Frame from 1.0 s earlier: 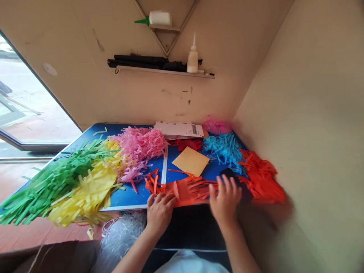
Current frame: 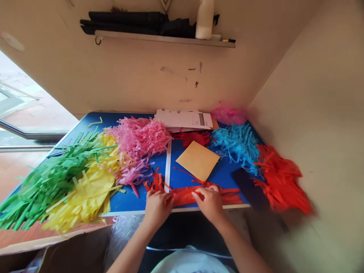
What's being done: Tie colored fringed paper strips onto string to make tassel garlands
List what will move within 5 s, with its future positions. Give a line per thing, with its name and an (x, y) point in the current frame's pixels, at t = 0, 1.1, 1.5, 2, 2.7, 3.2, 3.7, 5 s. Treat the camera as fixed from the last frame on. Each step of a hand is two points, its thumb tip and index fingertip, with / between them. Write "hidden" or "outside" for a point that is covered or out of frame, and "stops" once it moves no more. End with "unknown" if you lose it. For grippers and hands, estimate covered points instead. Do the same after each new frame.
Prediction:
orange fringed paper tassel: (183, 196) (189, 193) (190, 192) (187, 190) (188, 188) (190, 192) stops
left hand: (174, 195)/(174, 200) (177, 193)/(181, 196) (181, 197)/(183, 196) (178, 188)/(176, 194) (181, 192)/(184, 192) (179, 194)/(182, 195) stops
right hand: (195, 191)/(195, 195) (200, 192)/(198, 190) (198, 197)/(198, 191) (199, 186)/(203, 190) (197, 190)/(197, 190) (202, 190)/(198, 191) (204, 190)/(208, 194) (201, 189)/(203, 192)

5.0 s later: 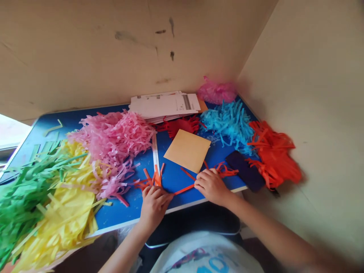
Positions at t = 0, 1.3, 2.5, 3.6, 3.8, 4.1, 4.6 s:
orange fringed paper tassel: (184, 190) (198, 226) (180, 218) (181, 214) (179, 216) (179, 219) (177, 223)
left hand: (172, 195)/(175, 196) (182, 219)/(189, 215) (176, 200)/(176, 198) (181, 202)/(183, 202) (179, 203)/(183, 203) (181, 203)/(185, 204) (183, 204)/(184, 203)
right hand: (195, 183)/(198, 186) (186, 218)/(185, 216) (212, 150)/(209, 148) (186, 199)/(186, 203) (186, 201)/(187, 204) stops

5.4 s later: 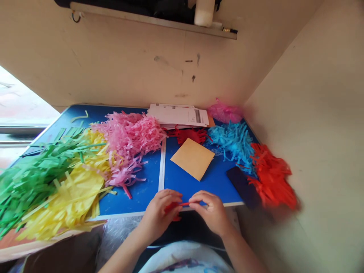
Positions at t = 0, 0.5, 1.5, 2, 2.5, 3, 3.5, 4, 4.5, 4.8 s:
orange fringed paper tassel: (177, 208) (192, 264) outside outside outside outside outside (208, 265) (203, 247) (180, 263)
white ribbon string: hidden hidden (191, 255) (223, 246) outside (201, 259) (200, 259) (222, 244) (223, 202) (223, 204)
left hand: (183, 206)/(184, 203) (184, 232)/(188, 235) (176, 262)/(179, 260) (192, 241)/(188, 248) (193, 248)/(192, 245) (190, 244)/(187, 235) (196, 253)/(191, 246) (191, 235)/(192, 235) (190, 233)/(195, 227) (201, 244)/(204, 239)
right hand: (190, 203)/(189, 205) (196, 229)/(194, 227) (207, 248)/(205, 256) (278, 253)/(267, 248) (285, 239)/(271, 237) (208, 256)/(202, 256) (204, 248)/(199, 250) (274, 211)/(257, 211) (249, 137)/(249, 139) (248, 137)/(249, 136)

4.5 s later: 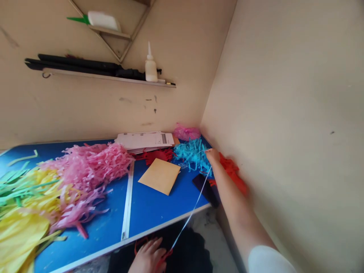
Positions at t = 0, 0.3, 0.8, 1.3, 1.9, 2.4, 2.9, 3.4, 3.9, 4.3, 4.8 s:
orange fringed paper tassel: (166, 256) (131, 261) outside outside stops
blue fringed paper tassel: hidden (202, 160) (217, 153) outside outside outside outside outside outside outside outside
white ribbon string: (192, 212) (191, 213) (197, 216) (149, 271) (141, 248) (145, 256) (145, 263) (158, 272) outside (146, 256) (151, 247)
left hand: (162, 260)/(168, 251) (170, 261)/(173, 254) (154, 254)/(156, 247) (133, 246)/(138, 239) (141, 257)/(148, 246) (138, 267)/(142, 261) (142, 267)/(146, 262) (137, 259)/(142, 248) (137, 256)/(137, 251) (140, 255)/(140, 251) (142, 259)/(141, 254)
right hand: (204, 148)/(205, 150) (203, 148)/(205, 148) (215, 139)/(215, 140) (152, 232)/(149, 236) (138, 252)/(140, 251) (147, 252)/(144, 254) (147, 258)/(143, 261) (158, 244)/(155, 247) (150, 252)/(153, 272) (157, 236)/(159, 250) (163, 235)/(161, 247)

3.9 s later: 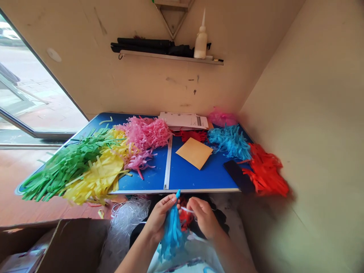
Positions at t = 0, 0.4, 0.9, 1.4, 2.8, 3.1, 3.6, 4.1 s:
blue fringed paper tassel: (172, 232) (175, 232) (174, 233) (174, 233) (168, 220) stops
white ribbon string: (187, 210) (187, 200) (190, 196) (188, 200) (219, 195) (217, 190) (221, 199) (227, 180)
tan square envelope: (195, 152) (195, 152) (195, 152) (195, 152) (195, 152) (194, 151) (188, 119) (181, 117)
right hand: (190, 198)/(190, 213) (193, 192)/(193, 202) (198, 193)/(195, 201) (194, 195)/(194, 205) (229, 151)/(229, 155) (216, 149)/(216, 153) (213, 157)/(212, 159) (191, 161)/(191, 153)

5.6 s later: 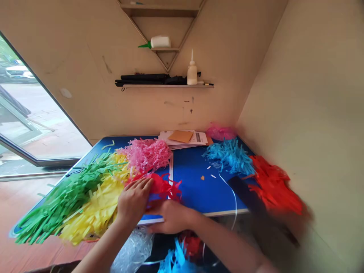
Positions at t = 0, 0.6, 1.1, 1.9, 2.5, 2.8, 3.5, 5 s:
crimson fringed paper strip: (158, 189) (172, 191) (173, 191) (176, 190) (177, 183) (177, 182) (165, 173) (186, 191)
left hand: (148, 191)/(156, 182) (166, 202)/(172, 193) (172, 199)/(177, 192) (176, 199)/(179, 193) (177, 185)/(178, 184) (174, 181)/(174, 186) (161, 171)/(163, 176) (188, 203)/(193, 196)
right hand: (150, 223)/(144, 210) (183, 158)/(185, 154) (178, 155)/(179, 151) (180, 153)/(186, 149) (209, 169)/(206, 169) (180, 199)/(177, 199) (173, 201)/(170, 198) (216, 189)/(213, 189)

